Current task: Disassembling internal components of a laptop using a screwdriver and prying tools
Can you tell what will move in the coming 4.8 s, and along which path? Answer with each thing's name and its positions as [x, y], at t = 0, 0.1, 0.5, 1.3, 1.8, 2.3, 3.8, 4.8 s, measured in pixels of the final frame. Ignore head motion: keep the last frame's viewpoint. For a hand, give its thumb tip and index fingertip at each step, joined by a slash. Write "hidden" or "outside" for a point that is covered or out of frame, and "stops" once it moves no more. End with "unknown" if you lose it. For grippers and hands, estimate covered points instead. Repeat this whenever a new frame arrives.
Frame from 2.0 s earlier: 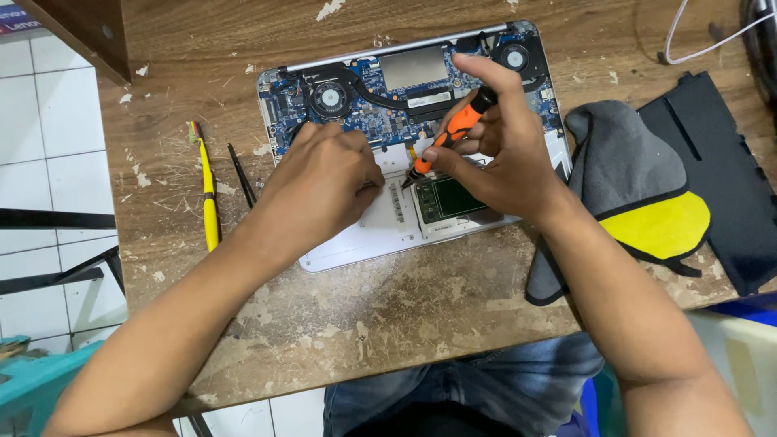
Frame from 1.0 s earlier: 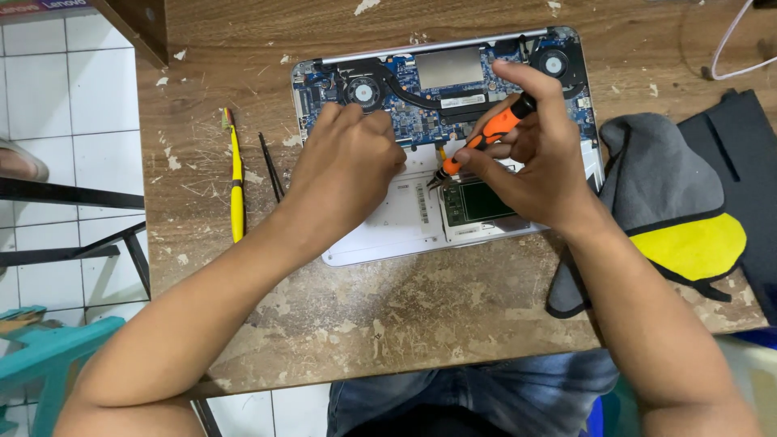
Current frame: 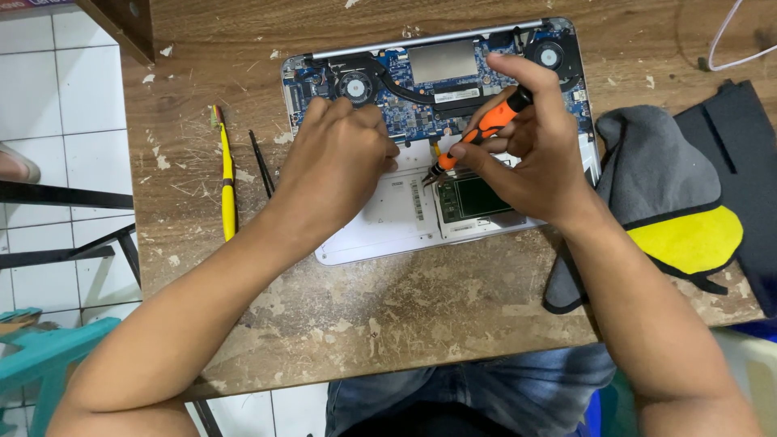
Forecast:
orange and black screwdriver: [480, 134] [480, 133] [481, 132] [484, 131] [509, 143] [512, 161] [511, 164] [481, 186]
opened silver laptop with exposed motherboard: [442, 138] [442, 138] [442, 138] [442, 138] [448, 137] [448, 135] [429, 122] [433, 119]
left hand: [391, 165]/[392, 163] [386, 160]/[385, 170] [372, 153]/[376, 171] [367, 151]/[377, 168] [439, 221]/[435, 182] [442, 256]/[435, 224] [400, 218]/[406, 211] [439, 222]/[428, 208]
right hand: [451, 151]/[493, 65] [451, 151]/[495, 64] [454, 151]/[493, 63] [456, 150]/[497, 62] [476, 145]/[511, 76] [480, 153]/[495, 110] [479, 148]/[495, 110] [445, 179]/[465, 146]

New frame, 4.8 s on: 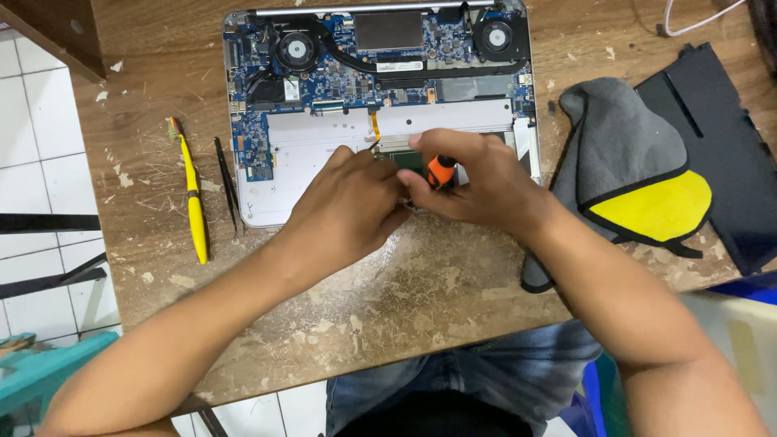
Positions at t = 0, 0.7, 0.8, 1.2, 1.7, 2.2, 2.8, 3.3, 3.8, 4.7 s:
orange and black screwdriver: [439, 174] [439, 181] [439, 184] [424, 200] [434, 189] [436, 188] [437, 181] [444, 193] [437, 188] [436, 193]
left hand: [407, 214]/[396, 200] [411, 217]/[388, 213] [413, 219]/[391, 213] [413, 216]/[392, 211] [427, 212]/[413, 199] [420, 210]/[440, 157] [435, 205]/[422, 198] [415, 203]/[410, 204] [426, 203]/[404, 195] [430, 206]/[409, 198]
right hand: [405, 170]/[418, 135] [404, 177]/[418, 172] [403, 177]/[420, 173] [399, 199]/[382, 184] [418, 199]/[399, 188] [412, 204]/[393, 179] [417, 196]/[396, 171] [431, 203]/[407, 199] [420, 204]/[401, 187] [406, 212]/[392, 198]

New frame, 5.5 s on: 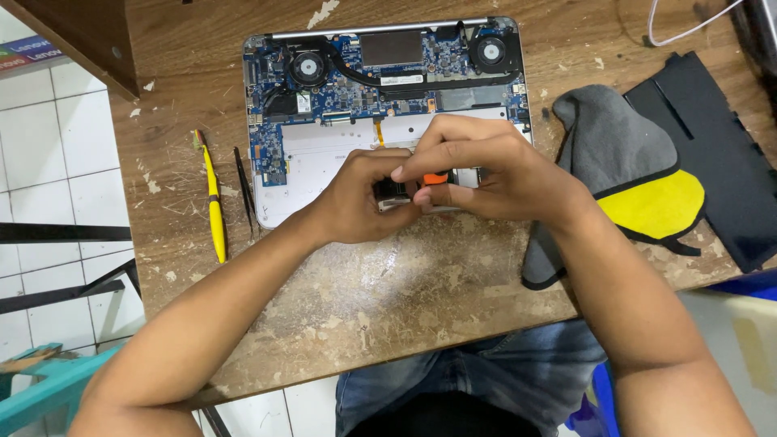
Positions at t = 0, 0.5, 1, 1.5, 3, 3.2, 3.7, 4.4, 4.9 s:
left hand: [425, 202]/[416, 200] [432, 199]/[412, 192] [428, 198]/[413, 192] [437, 195]/[420, 197] [429, 194]/[436, 182] [435, 198]/[430, 191] [431, 200]/[422, 205] [425, 204]/[425, 199] [423, 203]/[434, 196]
right hand: [409, 194]/[395, 180] [417, 205]/[398, 181] [425, 204]/[402, 175] [430, 192]/[400, 172] [421, 198]/[393, 164] [435, 191]/[400, 166] [430, 190]/[395, 166] [429, 212]/[399, 179] [424, 203]/[389, 176]

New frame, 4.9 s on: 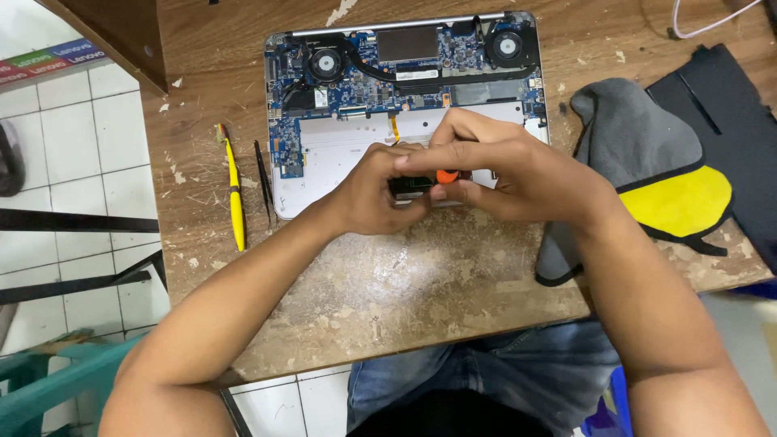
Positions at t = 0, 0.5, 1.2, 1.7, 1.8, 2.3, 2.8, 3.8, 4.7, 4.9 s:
left hand: [435, 194]/[446, 188] [442, 184]/[440, 178] [429, 198]/[437, 188] [447, 197]/[447, 169] [446, 195]/[447, 167] [447, 190]/[435, 192] [431, 199]/[441, 195] [442, 196]/[433, 183] [433, 194]/[444, 192] [433, 193]/[431, 184]
right hand: [435, 193]/[401, 165] [428, 188]/[403, 163] [428, 183]/[401, 169] [417, 168]/[434, 158] [424, 165]/[434, 157] [418, 185]/[476, 174] [443, 175]/[441, 170] [435, 175]/[445, 172] [420, 192]/[445, 176] [431, 175]/[444, 179]

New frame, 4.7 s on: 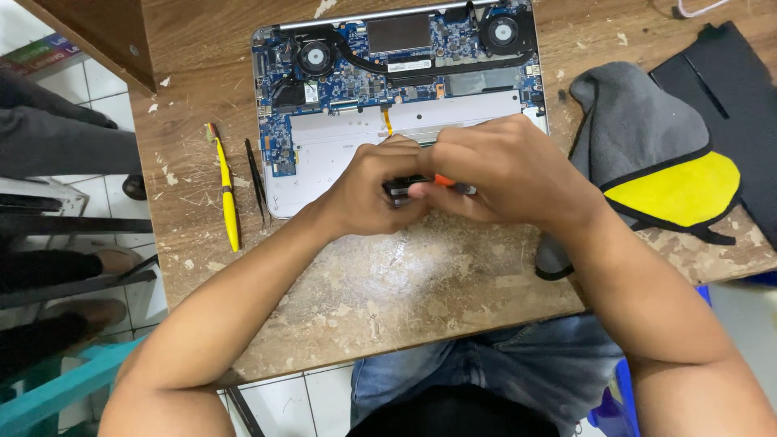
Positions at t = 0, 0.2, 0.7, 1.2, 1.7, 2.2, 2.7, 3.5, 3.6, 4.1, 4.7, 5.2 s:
orange and black screwdriver: [444, 181] [446, 182] [445, 178] [444, 179] [444, 178] [447, 183] [444, 174] [443, 165] [443, 164] [444, 167] stops
left hand: [427, 189]/[438, 187] [428, 188]/[425, 179] [438, 185]/[435, 179] [417, 194]/[432, 190] [429, 188]/[436, 173] [431, 188]/[414, 184] [440, 181]/[419, 184] [419, 188]/[430, 184] [419, 187]/[436, 178] [416, 187]/[435, 177] [423, 187]/[436, 181] [429, 191]/[430, 188]
right hand: [412, 188]/[438, 171] [423, 171]/[437, 174] [411, 184]/[436, 170] [410, 187]/[431, 169] [426, 171]/[431, 169] [412, 184]/[436, 172] [411, 183]/[435, 167] [430, 162]/[435, 159] [435, 165]/[435, 158] [437, 170]/[434, 161] [443, 173]/[440, 162] [429, 172]/[437, 168]

